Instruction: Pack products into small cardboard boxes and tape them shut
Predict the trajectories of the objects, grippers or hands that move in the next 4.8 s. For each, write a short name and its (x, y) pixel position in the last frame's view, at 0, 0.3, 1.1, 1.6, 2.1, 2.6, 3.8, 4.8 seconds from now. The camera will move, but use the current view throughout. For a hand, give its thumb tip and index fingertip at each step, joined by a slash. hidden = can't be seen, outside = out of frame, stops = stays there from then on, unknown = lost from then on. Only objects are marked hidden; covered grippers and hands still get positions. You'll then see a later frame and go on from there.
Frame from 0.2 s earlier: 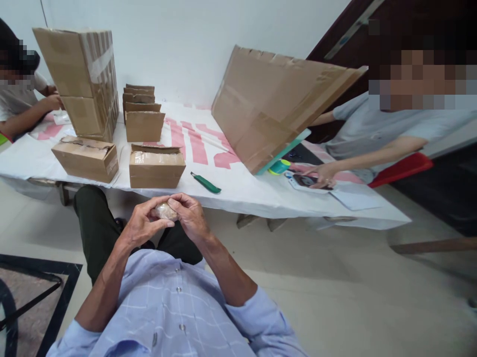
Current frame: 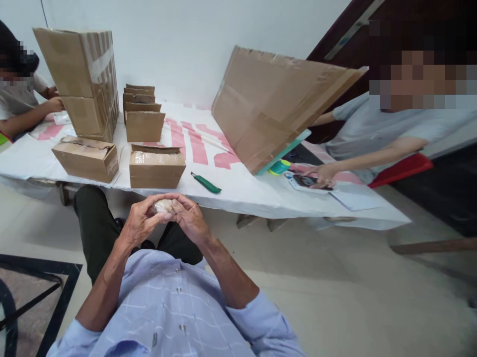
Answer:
left hand: (172, 216)/(172, 199) (166, 208)/(169, 201) (165, 203)/(171, 206) (163, 206)/(171, 208) (170, 220)/(170, 199) (170, 218)/(162, 203) (173, 216)/(170, 195) (166, 211)/(160, 205)
right hand: (172, 200)/(164, 200) (169, 202)/(166, 213) (167, 205)/(166, 215) (164, 205)/(166, 218) (167, 202)/(167, 218) (166, 210)/(163, 203) (173, 198)/(166, 207) (179, 194)/(169, 207)

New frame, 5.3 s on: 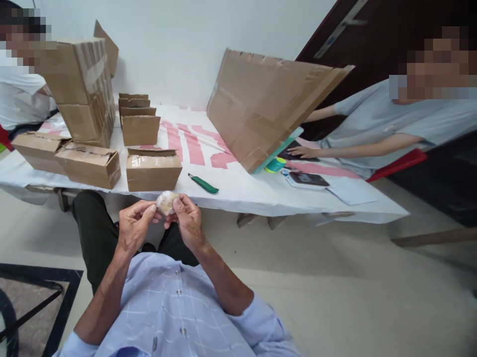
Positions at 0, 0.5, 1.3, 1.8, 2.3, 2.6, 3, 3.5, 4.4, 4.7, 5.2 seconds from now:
crumpled ball of tape: (166, 203) (161, 208) (207, 182) (233, 174) (234, 178) (230, 180) stops
small cardboard box: (154, 170) (154, 170) (154, 170) (154, 170) (154, 170) (154, 170) (152, 172) (161, 180) (159, 184) (158, 179) (158, 177)
left hand: (161, 206)/(160, 207) (159, 210)/(152, 202) (184, 204)/(175, 182) (172, 209)/(167, 195) (158, 208)/(155, 194) (136, 189)/(126, 174) (129, 182)/(126, 166) (132, 190)/(135, 178) (145, 192)/(139, 170) (144, 188)/(135, 163) (144, 191)/(132, 159)
right hand: (174, 198)/(169, 204) (166, 206)/(161, 206) (206, 179)/(202, 178) (236, 170)/(231, 174) (237, 171)/(232, 171) (207, 165)/(205, 167) (176, 171)/(174, 165) (185, 176)/(182, 175) (185, 184)/(184, 184) (184, 184)/(182, 179) (202, 187)/(203, 185)

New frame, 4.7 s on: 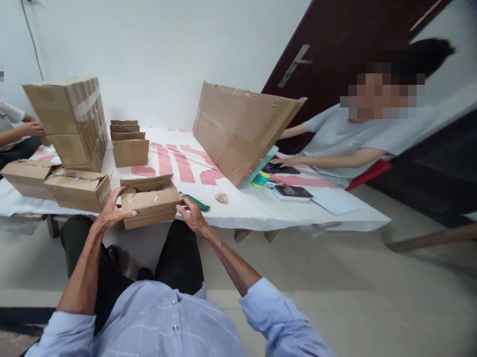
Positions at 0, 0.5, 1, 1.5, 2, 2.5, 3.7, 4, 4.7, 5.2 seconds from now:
green utility knife: (197, 203) (192, 200) (196, 184) (175, 190) (197, 200) hidden (197, 204) stops
small cardboard box: (150, 202) (149, 201) (151, 202) (151, 203) (152, 204) (150, 203) (144, 195) (143, 181) stops
pack of wet wipes: hidden hidden hidden hidden (152, 205) (150, 203) (153, 171) (151, 196) (135, 198) (138, 213)
left hand: (136, 212)/(127, 187) (136, 215)/(124, 183) (136, 224)/(125, 188) (127, 201)/(127, 188) (137, 220)/(130, 188) (137, 216)/(129, 185) (136, 198)/(122, 169) (148, 214)/(133, 173) unknown
right hand: (176, 206)/(174, 200) (196, 206)/(197, 204) (200, 188)/(196, 187) (176, 191)/(176, 195) (198, 201)/(198, 200) (152, 203)/(156, 201) (160, 175)/(155, 154) (150, 193)/(147, 173) (152, 198)/(148, 190) (152, 211)/(149, 207)

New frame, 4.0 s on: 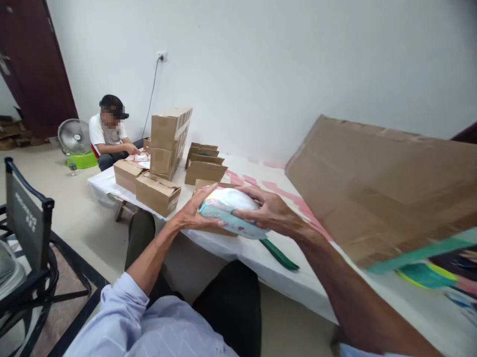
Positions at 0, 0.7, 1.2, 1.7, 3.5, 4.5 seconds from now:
small cardboard box: (212, 190) (212, 190) (212, 190) (212, 190) (226, 204) (201, 180)
pack of wet wipes: (232, 212) (213, 208) (206, 223) (221, 201) (207, 171) hidden
right hand: (231, 209)/(231, 190) (232, 214)/(225, 206) (223, 228)/(217, 223) (238, 217)/(238, 200) (261, 209)/(264, 217) (235, 221)/(232, 222)

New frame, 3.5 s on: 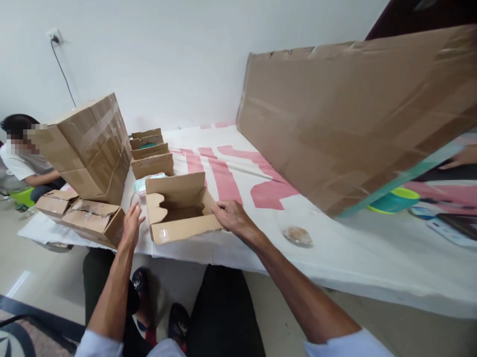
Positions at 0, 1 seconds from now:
small cardboard box: (181, 209) (152, 186)
left hand: (142, 203)/(142, 202) (160, 202)/(156, 210)
right hand: (213, 208)/(219, 217) (198, 223)/(196, 226)

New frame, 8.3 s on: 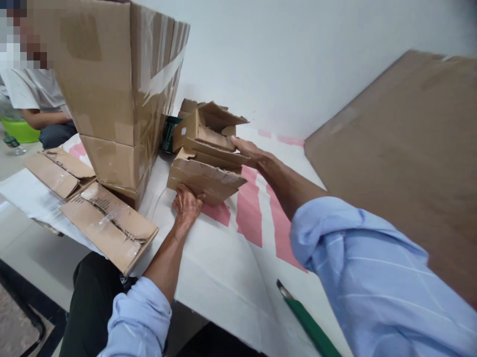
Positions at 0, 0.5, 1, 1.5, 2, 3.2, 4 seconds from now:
small cardboard box: (205, 176) (204, 169) (202, 157) (201, 146) stops
small cardboard box with torn seam: (110, 226) (110, 226) (110, 226) (110, 226) (110, 226) (210, 298) (234, 302)
small cardboard box with raised flaps: (209, 129) (210, 123) (212, 117) (209, 106) stops
left hand: (202, 195)/(188, 188) (203, 184)/(188, 181) (203, 171)/(189, 171) (203, 158)/(196, 162) (213, 161)/(201, 154) (203, 282)/(205, 237) (183, 323)/(168, 249)

